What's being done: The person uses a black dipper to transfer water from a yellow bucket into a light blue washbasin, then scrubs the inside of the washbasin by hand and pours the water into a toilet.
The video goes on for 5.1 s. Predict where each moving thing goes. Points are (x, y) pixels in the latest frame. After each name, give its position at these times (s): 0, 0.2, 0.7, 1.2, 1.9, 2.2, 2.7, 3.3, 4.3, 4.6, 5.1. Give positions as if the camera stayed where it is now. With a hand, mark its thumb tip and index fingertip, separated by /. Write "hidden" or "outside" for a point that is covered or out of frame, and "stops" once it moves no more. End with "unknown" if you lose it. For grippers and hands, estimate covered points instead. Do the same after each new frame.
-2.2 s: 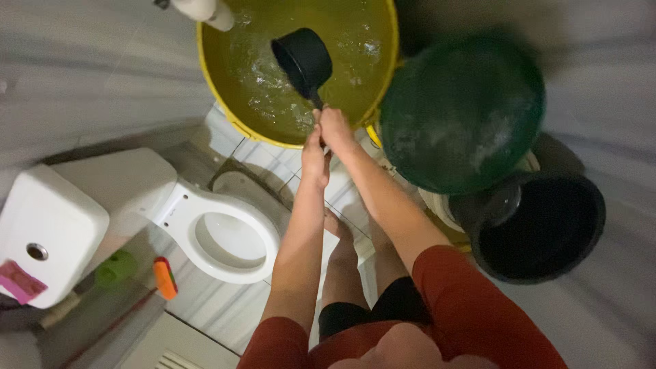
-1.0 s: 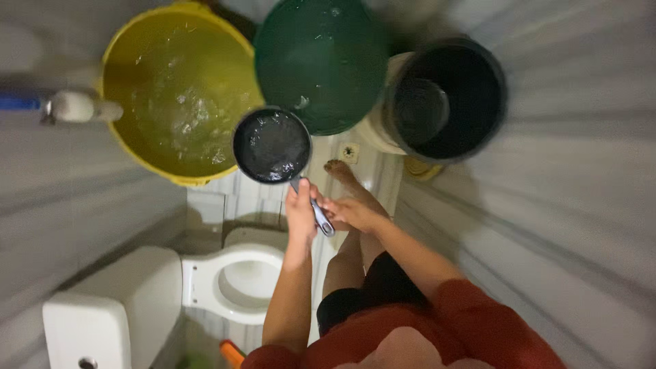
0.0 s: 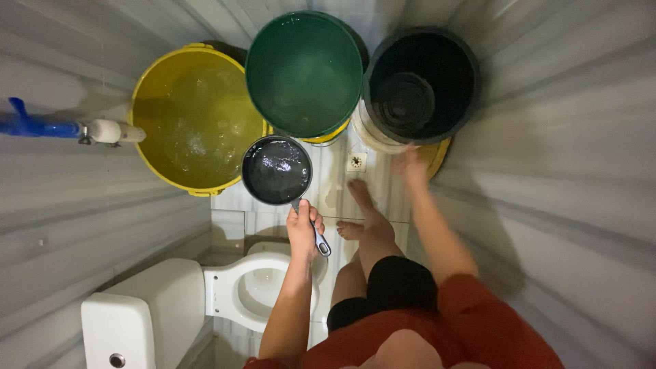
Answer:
black plastic dipper: (277, 170) (293, 158) (361, 110) (379, 95) (397, 79) (330, 77) (203, 116) (222, 135) (213, 92) (300, 74) (384, 71)
left hand: (304, 200)/(308, 209) (318, 190)/(323, 205) (376, 148)/(377, 162) (382, 135)/(381, 141) (405, 152)/(393, 125) (353, 151)/(352, 132) (222, 144)/(237, 140) (220, 155)/(236, 153) (224, 136)/(237, 140) (292, 119)/(301, 126) (366, 117)/(364, 127)
right hand: (409, 149)/(400, 152) (344, 203)/(337, 214) (377, 176)/(371, 184) (390, 159)/(375, 170) (393, 165)/(391, 183) (353, 156)/(345, 169) (227, 150)/(231, 147) (223, 162)/(230, 164) (229, 159)/(239, 150) (287, 142)/(302, 130) (361, 128)/(351, 135)

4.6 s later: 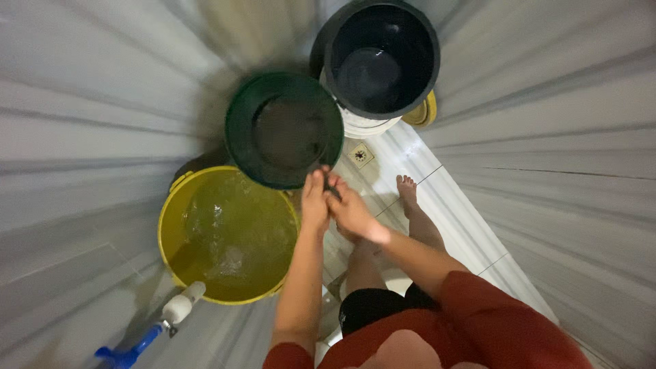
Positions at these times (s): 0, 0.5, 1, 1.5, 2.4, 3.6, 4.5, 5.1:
black plastic dipper: (290, 133) (349, 72) (360, 37) (210, 149) (254, 233) (282, 145) (348, 40) (300, 49)
left hand: (315, 173)/(325, 172) (366, 119)/(368, 127) (380, 105)/(372, 104) (270, 189)/(266, 176) (270, 241)/(277, 232) (311, 190)/(323, 189) (374, 113)/(375, 105) (356, 138)/(343, 113)
right hand: (326, 194)/(328, 174) (369, 131)/(367, 143) (385, 113)/(369, 120) (283, 208)/(275, 189) (282, 244)/(290, 243) (321, 211)/(317, 188) (368, 127)/(364, 130) (338, 141)/(329, 127)

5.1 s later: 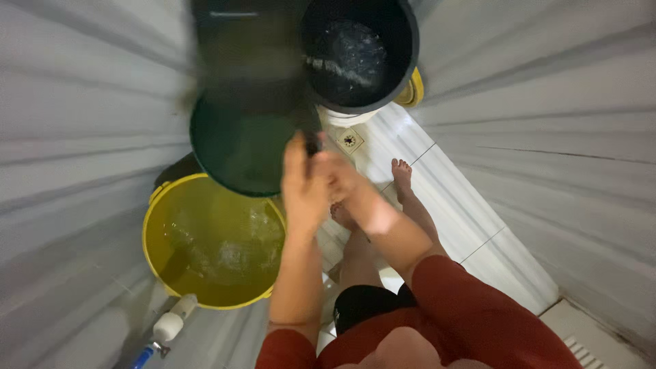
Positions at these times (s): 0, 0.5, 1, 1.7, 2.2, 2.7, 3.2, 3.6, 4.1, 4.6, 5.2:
black plastic dipper: (251, 56) (202, 231) (223, 238) (232, 259) (220, 231) (280, 111) (312, 62) (312, 54) (263, 72) (187, 239) (240, 242)
left hand: (322, 156)/(306, 128) (241, 246)/(246, 234) (251, 245)/(262, 233) (257, 259)/(266, 248) (263, 252)/(277, 247) (309, 164)/(324, 166) (336, 125)/(337, 125) (348, 127)/(335, 123) (342, 172)/(305, 147) (233, 256)/(242, 239) (264, 247)/(272, 238)
right hand: (310, 150)/(300, 134) (254, 250)/(254, 237) (269, 250)/(266, 240) (278, 259)/(279, 254) (283, 263)/(280, 253) (320, 178)/(317, 164) (336, 144)/(328, 126) (350, 146)/(339, 143) (326, 158)/(311, 166) (246, 259)/(248, 251) (279, 251)/(281, 246)

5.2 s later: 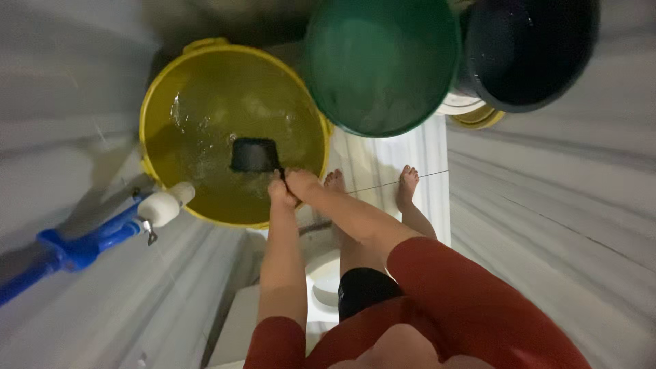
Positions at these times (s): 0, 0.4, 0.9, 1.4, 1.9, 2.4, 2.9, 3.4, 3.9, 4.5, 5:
black plastic dipper: (254, 155) (250, 159) (235, 152) (302, 96) (503, 23) (535, 31) (609, 13) (376, 48) (249, 142) (249, 169) (244, 179)
left hand: (277, 173)/(289, 170) (265, 174)/(273, 166) (260, 171)/(273, 167) (333, 143)/(341, 144) (478, 99)/(483, 99) (526, 118)/(534, 98) (580, 137)/(580, 84) (407, 125)/(407, 108) (278, 168)/(291, 159) (273, 179)/(288, 174) (269, 183)/(278, 178)
right hand: (292, 186)/(294, 183) (284, 180)/(294, 181) (289, 185)/(292, 190) (344, 173)/(343, 180) (477, 125)/(474, 138) (496, 123)/(493, 133) (532, 126)/(526, 140) (407, 146)/(409, 161) (306, 185)/(307, 173) (294, 194)/(292, 182) (284, 191)/(295, 193)

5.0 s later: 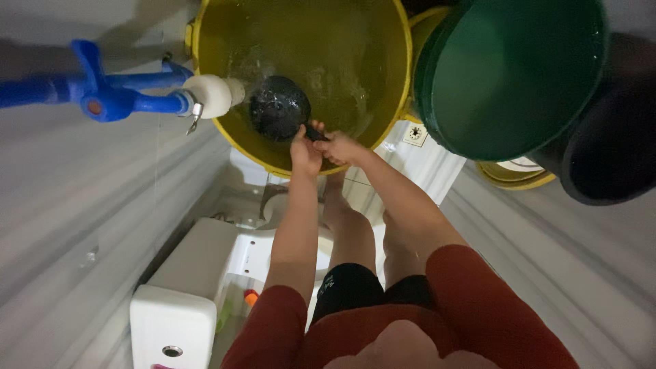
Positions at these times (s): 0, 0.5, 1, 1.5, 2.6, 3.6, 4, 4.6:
black plastic dipper: (279, 109) (318, 99) (499, 101) outside outside (316, 70) (303, 94) (285, 103)
left hand: (301, 127)/(313, 126) (346, 145)/(353, 140) (501, 178)/(502, 175) (603, 177)/(598, 183) outside (326, 119)/(345, 115) (318, 124)/(330, 129) (314, 135)/(325, 137)
right hand: (314, 144)/(323, 151) (354, 171)/(347, 168) (467, 207)/(463, 213) (577, 198)/(565, 210) (620, 213)/(648, 224) (347, 133)/(347, 127) (329, 139)/(331, 142) (322, 151)/(324, 148)

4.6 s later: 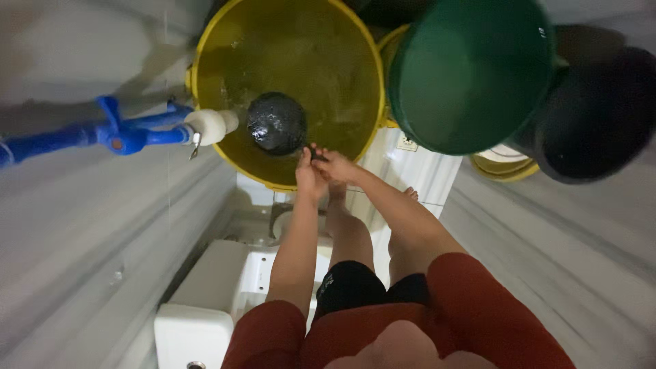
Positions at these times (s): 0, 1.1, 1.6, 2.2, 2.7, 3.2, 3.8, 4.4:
black plastic dipper: (277, 123) (232, 179) (372, 86) (566, 99) outside (424, 92) (296, 120) (292, 148)
left hand: (305, 148)/(315, 149) (276, 207)/(283, 207) (388, 148)/(393, 151) (543, 167)/(535, 168) outside (440, 162)/(455, 154) (322, 153)/(330, 152) (317, 164)/(328, 165)
right hand: (316, 162)/(318, 160) (281, 228)/(284, 222) (359, 162)/(360, 151) (502, 156)/(492, 174) (588, 200)/(582, 213) (418, 177)/(407, 179) (332, 172)/(334, 163) (326, 178)/(328, 179)

